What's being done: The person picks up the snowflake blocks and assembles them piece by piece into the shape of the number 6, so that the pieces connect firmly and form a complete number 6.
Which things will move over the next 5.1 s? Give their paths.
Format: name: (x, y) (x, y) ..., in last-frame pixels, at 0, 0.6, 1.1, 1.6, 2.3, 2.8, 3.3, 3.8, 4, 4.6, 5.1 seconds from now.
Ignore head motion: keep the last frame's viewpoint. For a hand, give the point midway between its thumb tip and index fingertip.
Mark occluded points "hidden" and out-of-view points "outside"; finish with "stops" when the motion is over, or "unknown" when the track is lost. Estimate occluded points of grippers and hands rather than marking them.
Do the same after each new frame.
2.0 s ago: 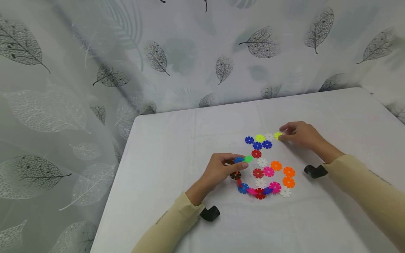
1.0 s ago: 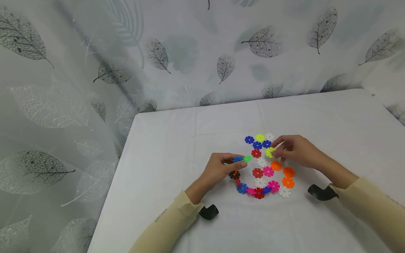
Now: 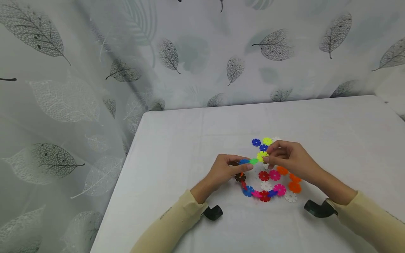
yellow snowflake block: (262, 157) (264, 158) (264, 158) (263, 159) (262, 160) (258, 161) (253, 157) (250, 156) stops
left hand: (254, 165) (255, 165) (256, 165) (256, 165) (256, 165) (257, 164) (251, 160) (249, 159) stops
right hand: (268, 158) (269, 159) (268, 159) (268, 162) (267, 163) (265, 161) (278, 146) (289, 139) (290, 143) (285, 169) (284, 172)

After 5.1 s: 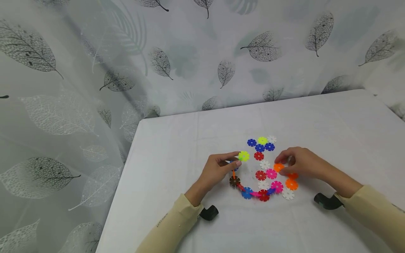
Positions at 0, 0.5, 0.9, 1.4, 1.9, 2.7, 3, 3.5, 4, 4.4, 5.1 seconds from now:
orange snowflake block: (278, 167) (276, 165) (264, 158) (257, 157) (255, 158) (255, 157) (254, 158) (253, 159) (252, 159) (251, 159) (248, 157)
right hand: (279, 169) (277, 163) (266, 157) (260, 154) (259, 157) (259, 158) (258, 158) (256, 159) (256, 159) (256, 156) (275, 128)

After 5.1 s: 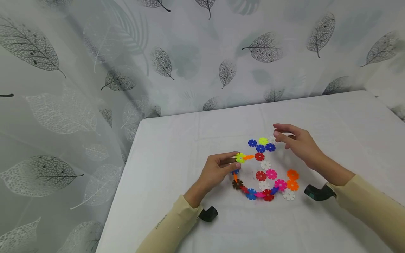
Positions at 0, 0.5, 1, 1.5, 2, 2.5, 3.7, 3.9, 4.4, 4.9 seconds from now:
white snowflake block: (265, 165) (265, 165) (265, 165) (266, 167) (266, 167) (260, 157) stops
right hand: (276, 129) (270, 150) (268, 165) (268, 168) (268, 167) (266, 159) stops

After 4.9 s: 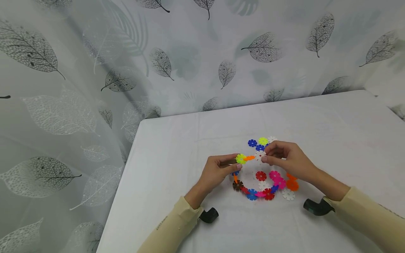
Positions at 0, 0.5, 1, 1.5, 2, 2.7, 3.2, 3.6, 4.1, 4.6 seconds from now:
yellow snowflake block: (241, 159) (242, 159) (241, 159) (241, 159) (242, 159) (241, 159) (241, 159) (238, 162) (236, 163) (235, 165)
orange snowflake block: (250, 158) (250, 157) (249, 157) (249, 158) (249, 157) (250, 157) (249, 158) (247, 158) (244, 159) (241, 156)
white snowflake block: (260, 156) (260, 155) (259, 155) (258, 155) (258, 155) (257, 154) (255, 156) (252, 156) (249, 156) (245, 153)
right hand: (265, 157) (263, 155) (262, 154) (261, 154) (261, 155) (260, 155) (259, 155) (256, 155) (262, 146) (277, 127)

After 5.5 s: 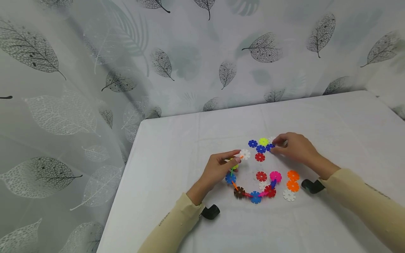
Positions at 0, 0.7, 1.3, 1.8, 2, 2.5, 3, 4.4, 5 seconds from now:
dark blue snowflake block: (270, 147) (271, 149) (265, 151) (257, 157) (256, 158) (255, 158) stops
right hand: (274, 148) (273, 150) (269, 155) (261, 162) (261, 162) (259, 163) (260, 165) (279, 128) (278, 135)

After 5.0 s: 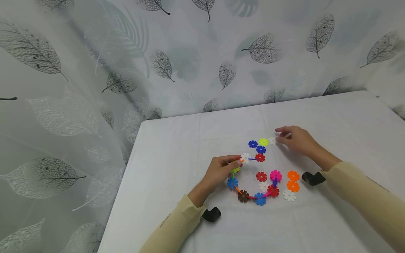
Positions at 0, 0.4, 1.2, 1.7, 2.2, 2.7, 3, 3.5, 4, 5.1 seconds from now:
yellow snowflake block: (235, 169) (235, 170) (232, 172) (232, 172) (231, 172) (232, 172) (232, 172) (231, 174) (231, 176) (229, 177)
white snowflake block: (246, 157) (244, 158) (242, 158) (240, 158) (240, 159) (240, 159) (240, 159) (239, 161) (238, 161) (234, 162)
white snowflake block: (273, 141) (273, 140) (273, 142) (272, 146) (261, 159) (259, 160) (258, 160) (256, 161) (254, 162) (250, 161)
right hand: (278, 136) (276, 141) (276, 143) (275, 145) (265, 159) (263, 160) (261, 160) (259, 161) (258, 160) (267, 149)

